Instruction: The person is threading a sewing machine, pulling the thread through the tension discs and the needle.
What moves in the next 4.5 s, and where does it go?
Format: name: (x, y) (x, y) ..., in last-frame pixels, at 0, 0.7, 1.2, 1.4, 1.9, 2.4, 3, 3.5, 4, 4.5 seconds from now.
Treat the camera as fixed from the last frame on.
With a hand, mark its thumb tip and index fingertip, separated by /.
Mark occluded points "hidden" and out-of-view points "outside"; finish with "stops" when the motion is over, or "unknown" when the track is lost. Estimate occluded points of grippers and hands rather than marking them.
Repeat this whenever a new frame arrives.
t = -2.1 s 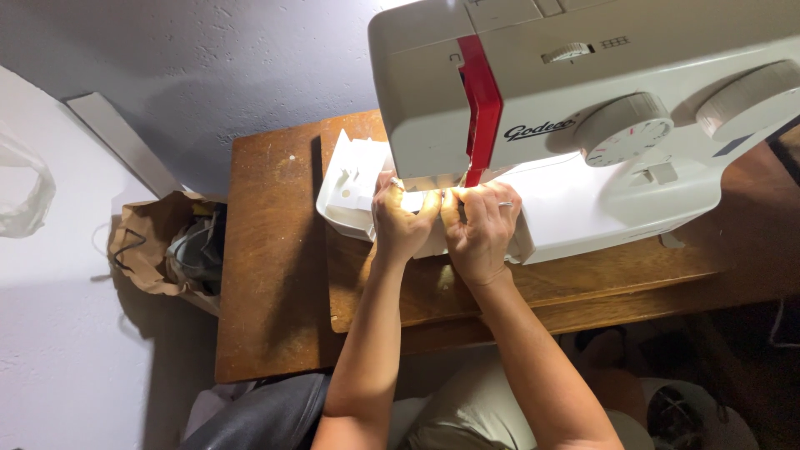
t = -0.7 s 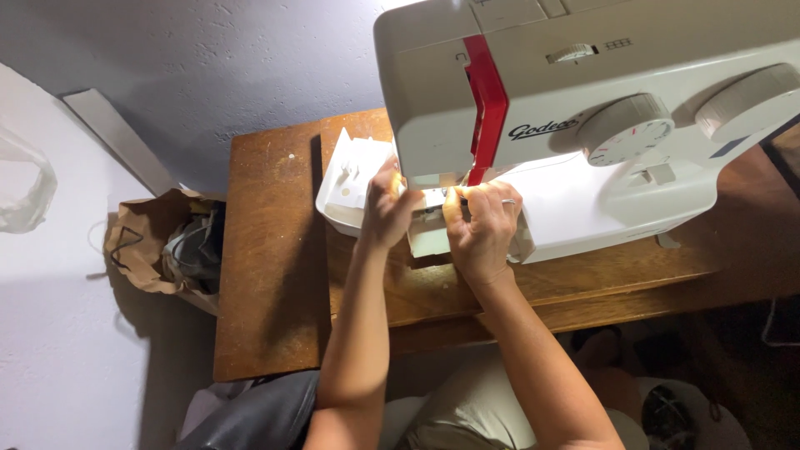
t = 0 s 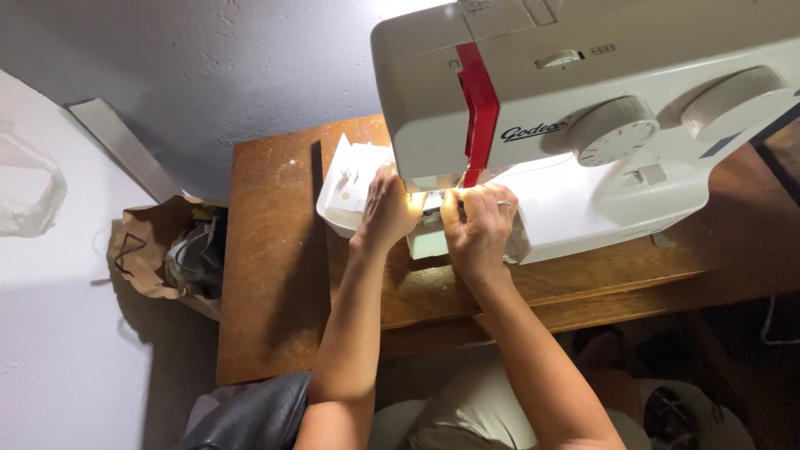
left hand: (423, 197)/(421, 180) (428, 192)/(430, 177) (435, 191)/(430, 181) (436, 195)/(431, 191) (436, 193)/(429, 193) (430, 192)/(424, 189) (442, 195)/(433, 198) (442, 193)/(433, 196) (435, 188)/(425, 186) (428, 193)/(419, 192)

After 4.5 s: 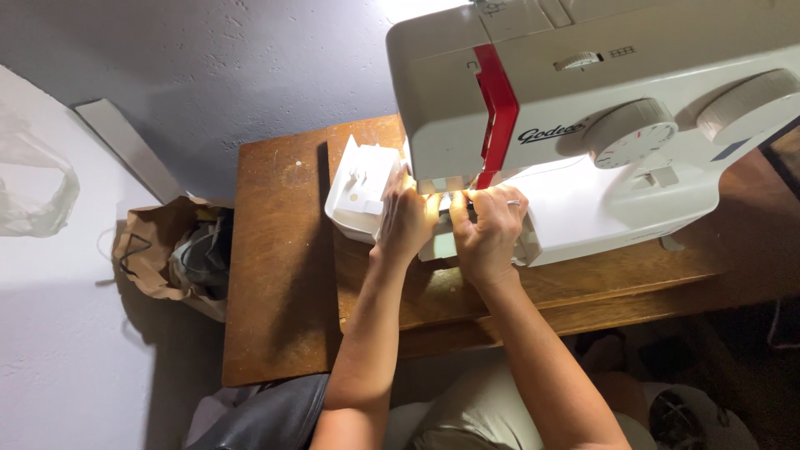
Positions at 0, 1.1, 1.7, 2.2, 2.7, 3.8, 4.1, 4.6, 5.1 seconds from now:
white sewing thread: (451, 195) (456, 195) (472, 263) (458, 270) (452, 265) (439, 260) (448, 262) (477, 278) (470, 265)
left hand: (435, 195)/(426, 194) (418, 189)/(420, 175) (521, 318)/(522, 288) (490, 317)/(489, 318) (475, 304)/(472, 301) (459, 293)/(457, 294) (474, 294)/(480, 295) (486, 302)/(468, 258) (438, 264)/(438, 253)
right hand: (462, 195)/(467, 199) (464, 194)/(467, 198) (519, 303)/(519, 300) (563, 327)/(570, 316) (537, 302)/(523, 288) (512, 292)/(481, 292) (494, 281)/(487, 282) (486, 282)/(484, 277) (484, 273)/(481, 271)

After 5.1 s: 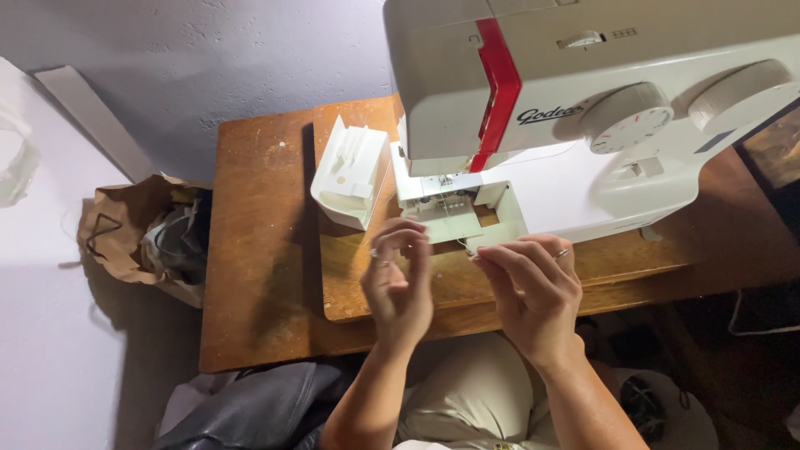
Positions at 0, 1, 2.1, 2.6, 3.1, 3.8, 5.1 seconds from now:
white sewing thread: (465, 246) (461, 246) (459, 182) (448, 180) stops
left hand: (433, 245)/(433, 234) (453, 249)/(451, 257) (439, 183)/(420, 179) (439, 183)/(419, 188) (439, 182)/(424, 186) stops
right hand: (479, 254)/(476, 253) (479, 249)/(471, 248) (458, 184)/(464, 186) (450, 178)/(457, 182) (448, 177)/(453, 185) stops

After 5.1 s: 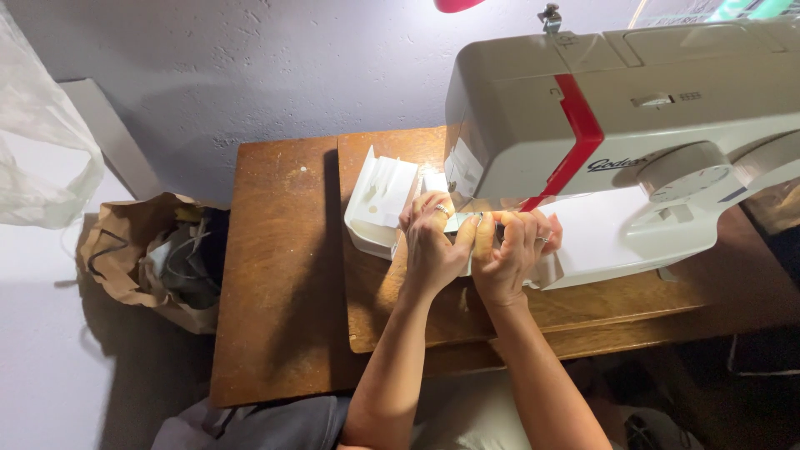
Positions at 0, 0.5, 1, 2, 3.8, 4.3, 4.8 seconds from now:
right hand: (489, 217)/(493, 225) (486, 215)/(492, 225) (485, 214)/(492, 224) (483, 215)/(493, 225) (789, 341)/(752, 317) unknown

